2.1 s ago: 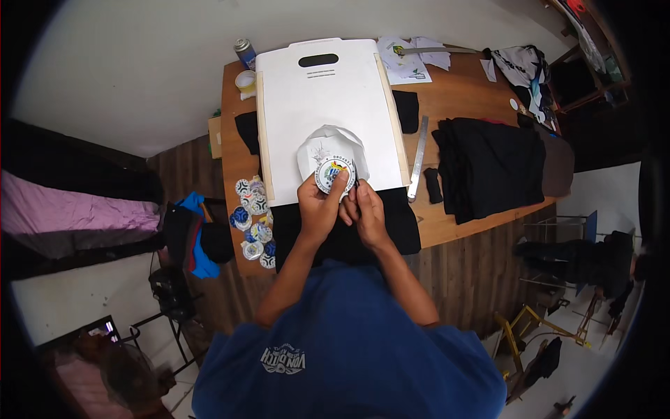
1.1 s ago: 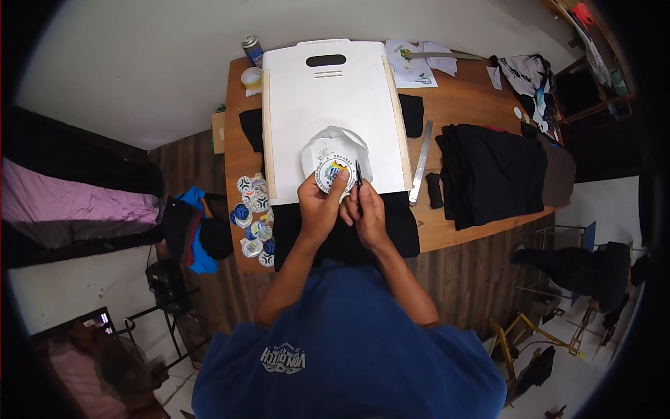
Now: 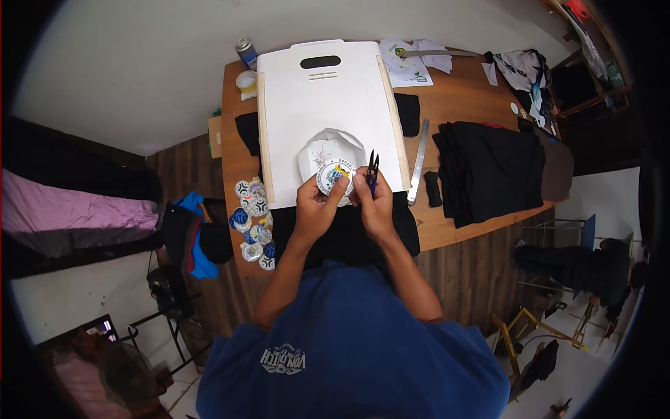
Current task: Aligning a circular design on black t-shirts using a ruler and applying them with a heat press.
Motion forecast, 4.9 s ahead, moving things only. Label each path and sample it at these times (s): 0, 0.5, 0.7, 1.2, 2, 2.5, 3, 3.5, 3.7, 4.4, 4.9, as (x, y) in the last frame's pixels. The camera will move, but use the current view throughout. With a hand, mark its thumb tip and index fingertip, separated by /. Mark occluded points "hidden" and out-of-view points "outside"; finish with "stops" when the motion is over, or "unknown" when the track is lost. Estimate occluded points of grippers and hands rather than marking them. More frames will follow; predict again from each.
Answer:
small dark thread snips: (373, 174) (355, 185) (355, 183) (355, 183) (356, 184) (361, 183) (360, 188) (353, 189) stops
left hand: (343, 177)/(348, 170) (329, 170)/(334, 165) (331, 171)/(335, 166) (333, 171)/(336, 167) (334, 173)/(338, 169) (333, 174)/(336, 169) (330, 179)/(332, 175) stops
right hand: (354, 171)/(350, 170) (360, 181)/(339, 190) (359, 183)/(340, 195) (359, 182)/(342, 196) (360, 183)/(343, 197) (366, 182)/(347, 194) (344, 186)/(342, 187) (357, 190)/(340, 203) stops

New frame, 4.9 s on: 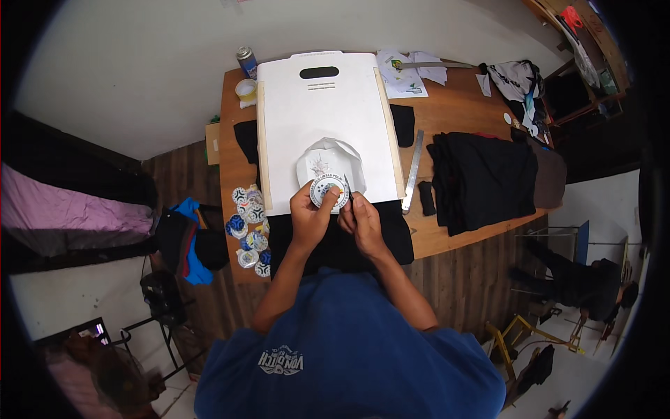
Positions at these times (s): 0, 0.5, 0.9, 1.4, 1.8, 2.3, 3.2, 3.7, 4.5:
round white printed patch: (329, 193) (330, 194) (323, 193) (339, 199) (313, 219) (340, 200) (325, 196) (314, 196) (345, 184)
small dark thread snips: (350, 195) (351, 194) (353, 193) (367, 205) (377, 205) (381, 193) (386, 177) (360, 169) (395, 174)
white paper tray: (330, 168) (330, 168) (330, 168) (330, 168) (330, 168) (330, 168) (330, 168) (329, 176) (372, 168)
right hand: (354, 194)/(340, 209) (355, 196)/(340, 210) (358, 192)/(341, 206) (370, 203)/(353, 215) (379, 206)/(362, 217) (385, 194)/(370, 206) (387, 178)/(377, 189) (367, 172)/(355, 165) (395, 174)/(384, 180)

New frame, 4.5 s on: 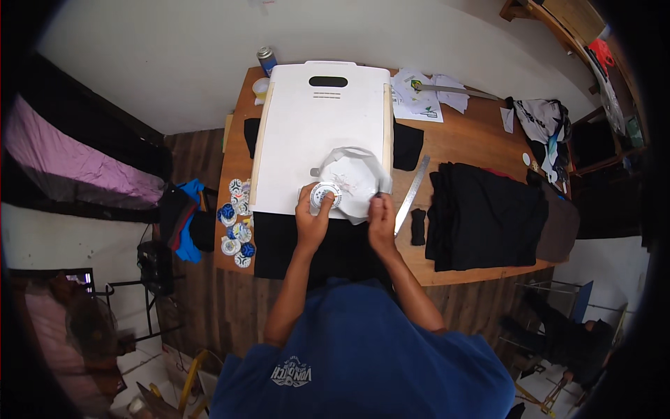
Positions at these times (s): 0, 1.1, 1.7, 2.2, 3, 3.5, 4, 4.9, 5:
small dark thread snips: (378, 195) (357, 199) stops
white paper tray: (353, 184) (337, 175) stops
left hand: (325, 190)/(323, 183) (335, 189)/(338, 187) stops
right hand: (378, 194)/(367, 199) (360, 201)/(345, 215) stops

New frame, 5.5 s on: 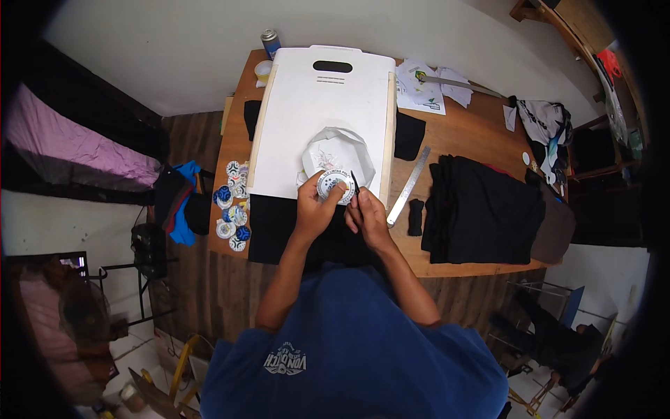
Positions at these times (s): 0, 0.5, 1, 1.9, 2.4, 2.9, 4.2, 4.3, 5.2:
round white printed patch: (336, 186) (336, 186) (336, 186) (335, 188) (334, 188) (339, 188) (328, 192) (300, 206) (228, 228)
small dark thread snips: (356, 186) (356, 187) (356, 186) (356, 195) (351, 198) hidden (352, 210) (343, 208) (220, 203)
left hand: (340, 179)/(341, 178) (340, 179)/(341, 178) (340, 179)/(340, 178) (339, 181)/(340, 179) (339, 182)/(340, 180) (343, 181)/(345, 178) (330, 190)/(331, 187) (303, 204)/(303, 201) (222, 239)/(218, 231)

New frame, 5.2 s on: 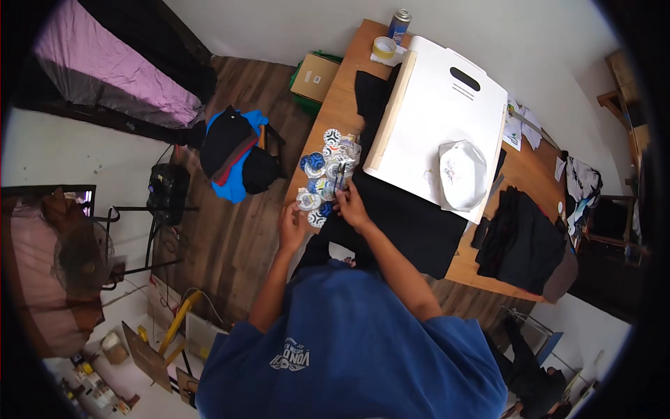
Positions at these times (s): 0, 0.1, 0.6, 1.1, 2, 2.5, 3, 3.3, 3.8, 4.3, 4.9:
white paper tray: (462, 176) (462, 176) (461, 176) (375, 172) (320, 168) stops
white heat press lid: (443, 120) (443, 120) (443, 120) (443, 120) (443, 120) (447, 126) (469, 117) (487, 95) (492, 34) (490, 35) (489, 49)
small rolled black cloth: (481, 234) (481, 234) (481, 234) (481, 234) (481, 234) (481, 234) (481, 234) (481, 234) (481, 234) (478, 227) (495, 184)
left hand: (298, 209)/(295, 200) (294, 209)/(292, 201) (315, 191)/(318, 190) (348, 210)/(345, 178) (306, 185)/(293, 156) (302, 180)/(293, 156) (397, 200)/(413, 172) (451, 146)/(463, 103) (494, 43)/outside (506, 28)/outside (381, 224)/(386, 197)
right hand: (334, 192)/(341, 179) (337, 194)/(345, 183) (471, 205)/(475, 210) (379, 205)/(395, 203) (438, 196)/(433, 192) (438, 194)/(434, 190) (484, 188)/(469, 180) (532, 154)/(511, 138) (479, 199)/(473, 190) (471, 232)/(481, 228) (491, 189)/(499, 183)

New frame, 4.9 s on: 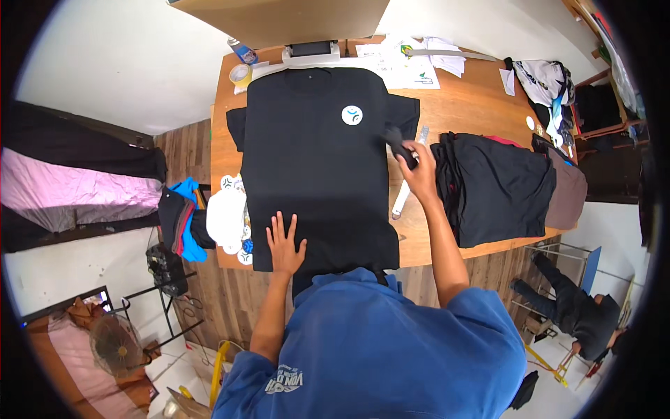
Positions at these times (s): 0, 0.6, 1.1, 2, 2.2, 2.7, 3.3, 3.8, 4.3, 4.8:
small rolled black cloth: (401, 148) (345, 119) (343, 118) (345, 109) (344, 104) (359, 96) (351, 105) (355, 105) (363, 106) (354, 104)
right hand: (400, 155)/(406, 145) (349, 126)/(346, 115) (352, 121)/(351, 115) (352, 111)/(352, 105) (352, 109)/(352, 102) (357, 106)/(362, 101) (347, 113)/(355, 110) (351, 111)/(358, 108) (358, 112)/(366, 108) (350, 109)/(357, 106)

